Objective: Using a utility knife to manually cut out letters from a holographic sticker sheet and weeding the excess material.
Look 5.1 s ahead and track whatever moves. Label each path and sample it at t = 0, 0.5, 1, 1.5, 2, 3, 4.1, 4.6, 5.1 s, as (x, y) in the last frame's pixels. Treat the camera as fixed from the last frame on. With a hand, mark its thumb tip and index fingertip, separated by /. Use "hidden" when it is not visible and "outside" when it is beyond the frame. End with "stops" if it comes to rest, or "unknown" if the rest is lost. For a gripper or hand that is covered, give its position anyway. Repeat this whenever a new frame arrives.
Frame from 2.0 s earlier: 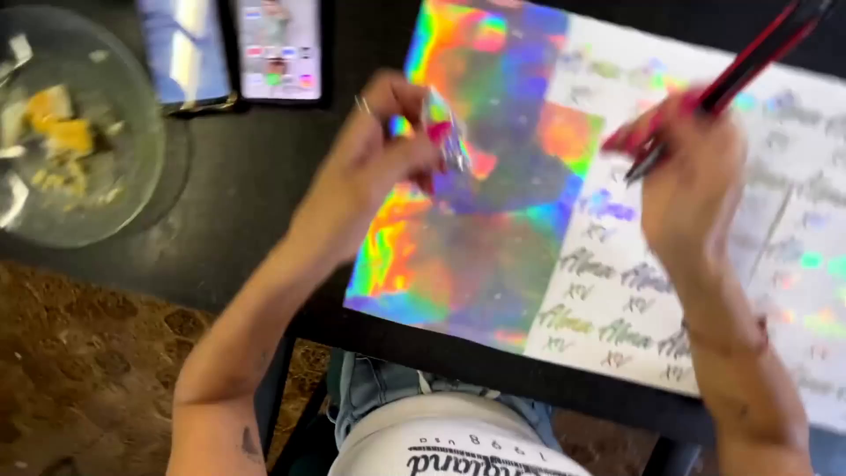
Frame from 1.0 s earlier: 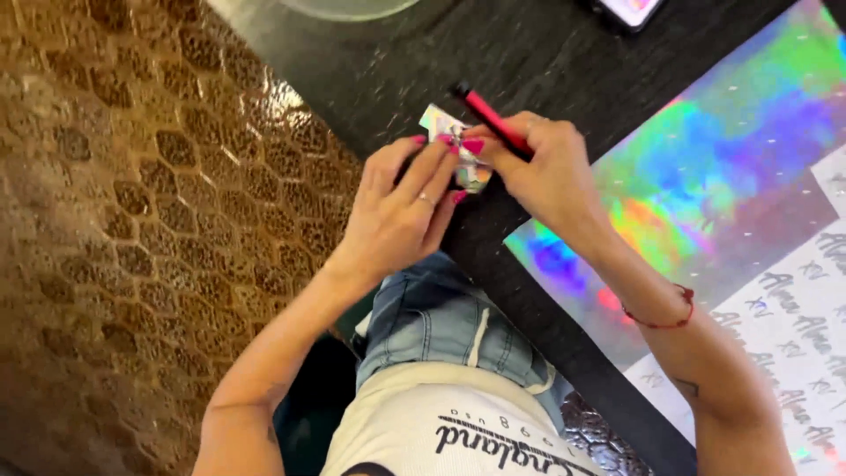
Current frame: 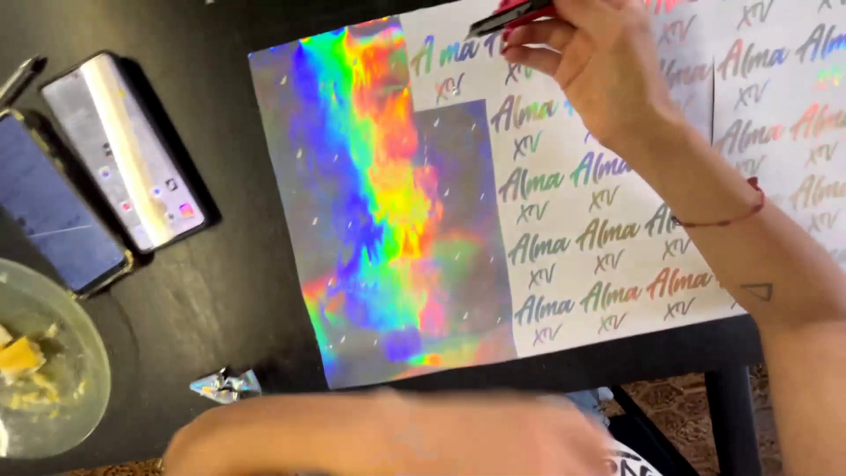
red and black utility knife: (518, 13) (516, 25) (509, 26) (523, 24) (505, 36) (504, 39) hidden (564, 29) (564, 25)
left hand: (512, 402)/(516, 440) (473, 127)/(463, 51) (484, 127)/(454, 60) (482, 126)/(449, 68) (485, 121)/(442, 80) (466, 96)/(459, 83) (437, 75)/(449, 56) (481, 129)/(508, 88) (447, 104)/(482, 79)
right hand: outside outside/(519, 13) outside/(514, 14) outside outside/(523, 18) outside/(516, 31) unknown

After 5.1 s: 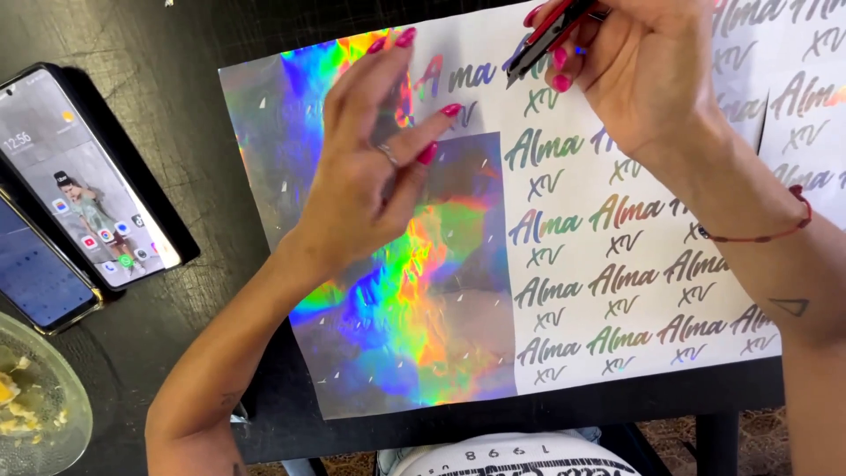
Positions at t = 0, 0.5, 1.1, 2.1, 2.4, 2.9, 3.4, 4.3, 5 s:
red and black utility knife: (545, 37) (548, 36) (549, 32) (553, 29) (563, 37) (576, 45) (583, 41) outside (539, 52)
left hand: (420, 138)/(455, 112) (446, 162)/(451, 141) (438, 164)/(459, 137) (438, 162)/(461, 131) (450, 164)/(480, 126) (440, 166)/(470, 122) (450, 187)/(463, 149) (492, 312)/(471, 241) (481, 323)/(478, 247)
right hand: outside outside outside outside outside/(584, 7) (608, 12)/(589, 13) (614, 4)/(607, 6) outside (595, 0)/(570, 12)

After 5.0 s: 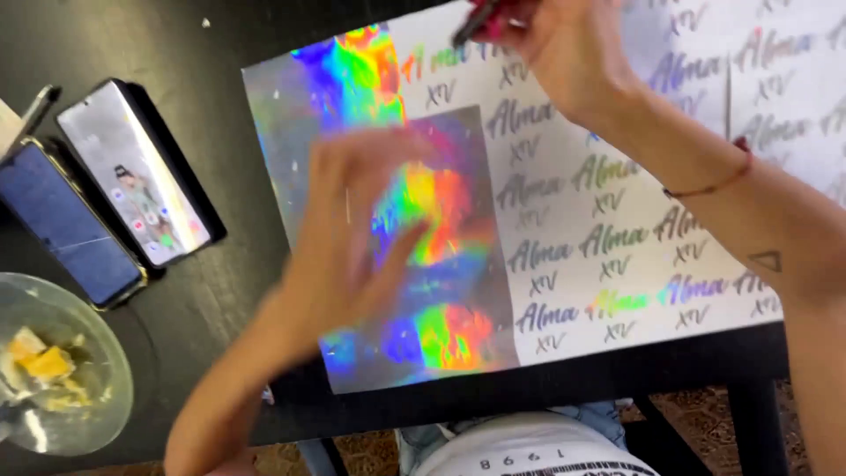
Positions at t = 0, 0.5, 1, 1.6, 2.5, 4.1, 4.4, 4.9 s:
red and black utility knife: (481, 19) (502, 102) (516, 84) (482, 264) (494, 222) (609, 81) (541, 82) (539, 86)
left hand: (434, 228)/(418, 151) (434, 219)/(398, 116) (440, 115)/(456, 109) (458, 115)/(457, 118) (465, 113)/(460, 115) (455, 153)/(461, 145) (452, 150)/(461, 134) (454, 147)/(463, 130)
right hand: outside (519, 83)/(517, 67) (510, 68)/(525, 60) (464, 237)/(457, 224) (512, 205)/(462, 150) (630, 85)/(587, 67) (510, 84)/(529, 88) (506, 85)/(538, 84)

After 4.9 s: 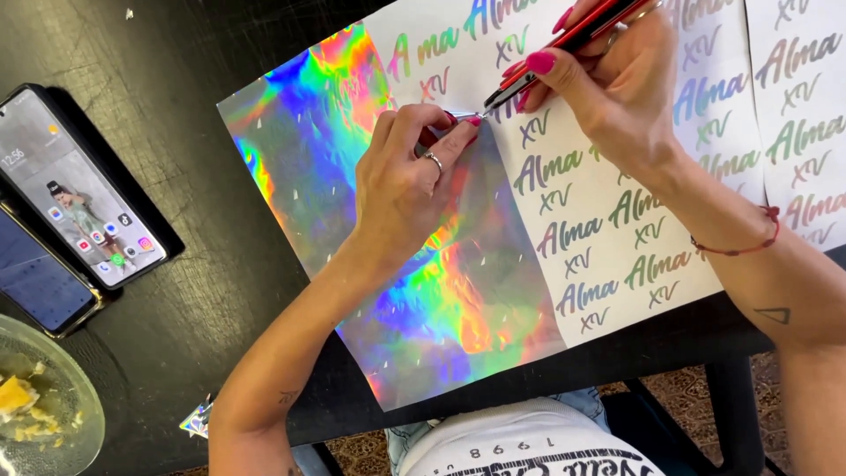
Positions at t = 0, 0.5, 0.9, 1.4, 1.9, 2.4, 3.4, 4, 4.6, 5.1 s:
red and black utility knife: (566, 48) (569, 47) (570, 48) (571, 43) (576, 45) (568, 51) (568, 48) (571, 52) (564, 49) (527, 45)
left hand: (463, 134)/(476, 112) (464, 125)/(470, 116) (458, 119)/(470, 111) (459, 119)/(471, 112) (455, 129)/(474, 121) (455, 128)/(475, 118) (466, 129)/(469, 124) (455, 131)/(468, 124) (440, 133)/(452, 132) (437, 147)/(453, 136)
right hand: (526, 52)/(562, 46) (522, 55)/(560, 43) (524, 52)/(562, 40) (528, 50)/(564, 39) (532, 49)/(568, 40) (524, 52)/(557, 51) (521, 56)/(553, 56) (531, 53)/(574, 34) (520, 56)/(558, 40) (538, 18)/(537, 13)

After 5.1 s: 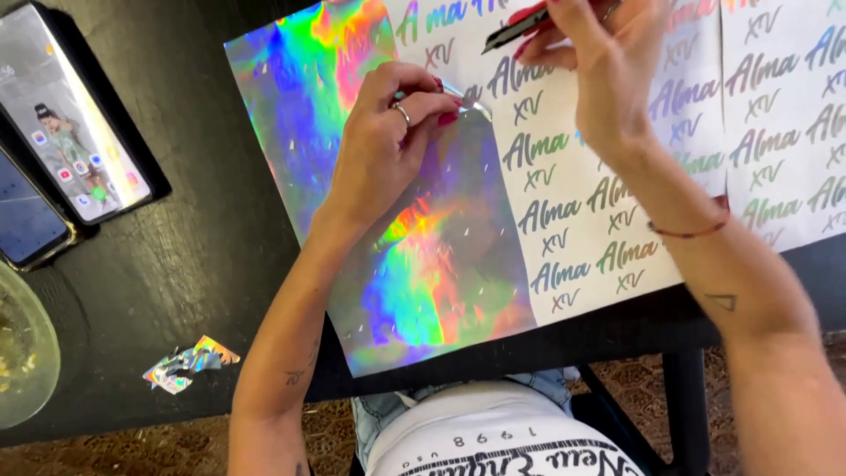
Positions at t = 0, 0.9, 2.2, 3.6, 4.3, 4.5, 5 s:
red and black utility knife: (535, 21) (496, 175) outside outside (558, 7) (558, 11) (558, 18)
left hand: (442, 111)/(459, 101) (464, 75)/(466, 78) (418, 78)/(458, 82) (442, 111)/(446, 94) (442, 108)/(449, 91) (444, 110)/(450, 93) (445, 113)/(447, 98)
right hand: outside (496, 157)/(460, 105) outside (504, 23)/(530, 2) (500, 32)/(515, 17) (503, 35)/(501, 29) (504, 37)/(491, 38)

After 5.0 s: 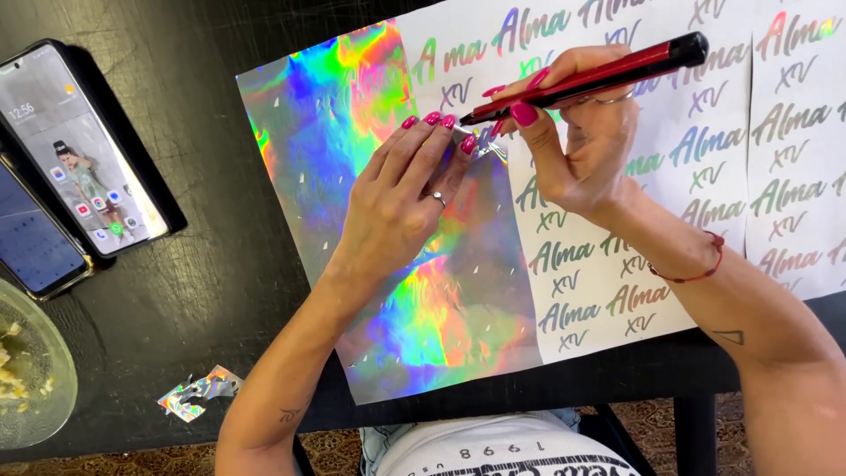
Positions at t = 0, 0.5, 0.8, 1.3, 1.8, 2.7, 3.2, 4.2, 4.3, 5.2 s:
red and black utility knife: (586, 82) (599, 83) (556, 229) (485, 224) (482, 234) (483, 235) (483, 233) (839, 194) (635, 86) (558, 59)
left hand: (462, 161)/(465, 148) (462, 161)/(453, 159) (437, 147)/(477, 119) (466, 118)/(463, 127) (471, 113)/(464, 124) (463, 113)/(464, 128) (469, 122)/(470, 133) (420, 175)/(473, 137) (431, 191)/(471, 148) (476, 205)/(466, 141)
right hand: (528, 100)/(513, 94) (540, 97)/(535, 84) (541, 213)/(532, 203) (504, 215)/(460, 154) (511, 215)/(461, 150) (507, 217)/(451, 151) (499, 220)/(458, 151) (803, 127)/(651, 113) (660, 52)/(617, 27) (512, 84)/(513, 73)

